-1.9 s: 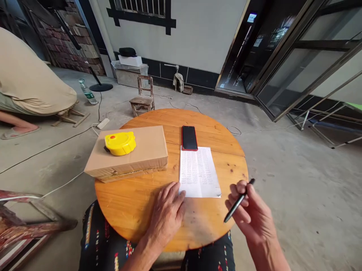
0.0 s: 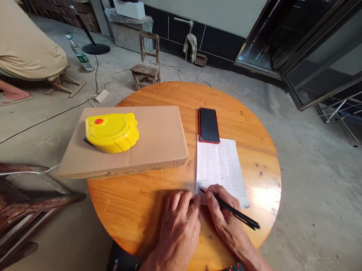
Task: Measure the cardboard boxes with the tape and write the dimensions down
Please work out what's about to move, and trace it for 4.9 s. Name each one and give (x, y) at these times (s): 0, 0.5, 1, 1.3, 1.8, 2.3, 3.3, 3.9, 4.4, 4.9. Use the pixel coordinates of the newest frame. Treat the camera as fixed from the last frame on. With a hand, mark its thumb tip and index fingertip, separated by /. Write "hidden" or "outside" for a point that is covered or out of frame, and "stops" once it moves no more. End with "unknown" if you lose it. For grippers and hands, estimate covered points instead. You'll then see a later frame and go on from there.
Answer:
left hand: (192, 210)/(202, 195) (191, 209)/(202, 196) (191, 208)/(201, 195) (189, 207)/(200, 200) (195, 199)/(197, 207) (194, 200)/(198, 206) (194, 200)/(201, 198) stops

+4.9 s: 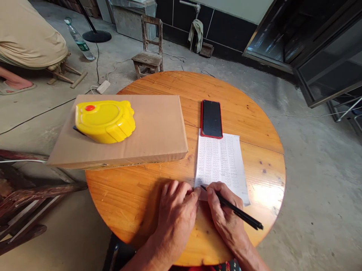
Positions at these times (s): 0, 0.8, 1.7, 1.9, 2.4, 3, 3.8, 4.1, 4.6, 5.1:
black pen: (232, 208) (233, 208) (236, 206) (236, 206) (235, 206) (245, 210) (228, 169) stops
left hand: (192, 194)/(199, 194) (193, 193)/(200, 194) (193, 194)/(198, 199) (192, 194)/(197, 200) (193, 194)/(197, 200) (193, 195)/(201, 192) (195, 194)/(201, 196) (195, 195)/(202, 197) (194, 196)/(201, 197) (193, 202)/(202, 199)
right hand: (210, 189)/(208, 197) (210, 189)/(208, 198) (213, 189)/(211, 196) (212, 188)/(210, 195) (213, 188)/(211, 196) (220, 189)/(216, 196) (244, 174)/(227, 158) (254, 209)/(246, 196) (252, 216)/(243, 208) (255, 222)/(247, 211)

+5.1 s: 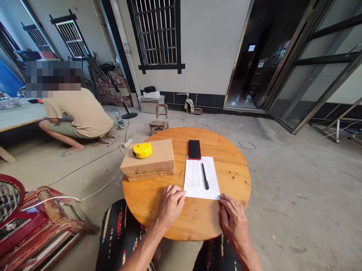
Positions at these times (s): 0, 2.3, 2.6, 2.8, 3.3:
yellow tape measure: (143, 150) (143, 150) (143, 150) (143, 150) (154, 141)
left hand: (181, 195)/(187, 194) (182, 199)/(185, 201) (189, 199)/(187, 200) (188, 199)/(184, 201) (180, 199)/(184, 198)

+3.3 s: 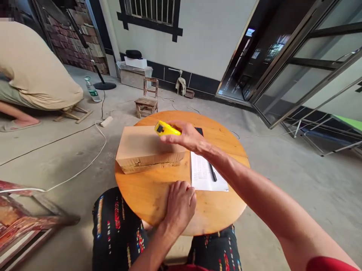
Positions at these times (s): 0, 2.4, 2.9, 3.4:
yellow tape measure: (167, 130) hidden hidden (200, 146)
brown cardboard box: (150, 148) (150, 148) (160, 161) (163, 160)

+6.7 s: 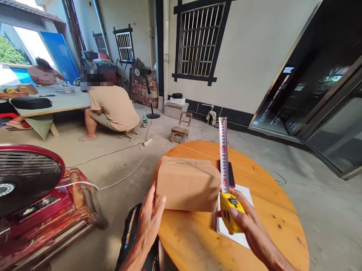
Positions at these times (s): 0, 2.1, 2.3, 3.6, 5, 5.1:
black pen: (246, 215) (246, 215) (246, 215) (245, 206) (294, 260) (277, 248)
yellow tape measure: (232, 212) outside (214, 264) (184, 171) stops
left hand: (161, 196)/(156, 182) (156, 197)/(153, 189) (185, 221)/(185, 209) (262, 240)/(268, 224) (223, 243)/(231, 240) (221, 241)/(229, 238)

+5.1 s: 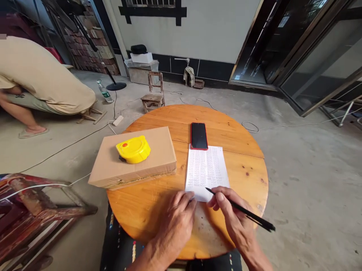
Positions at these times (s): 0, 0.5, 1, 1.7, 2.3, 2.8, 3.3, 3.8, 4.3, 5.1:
black pen: (240, 209) (222, 197) stops
right hand: (218, 195)/(213, 195) (201, 188)/(200, 192) (198, 187)/(197, 193) (198, 187)/(196, 193) (198, 188)/(196, 194) (200, 187)/(198, 193) stops

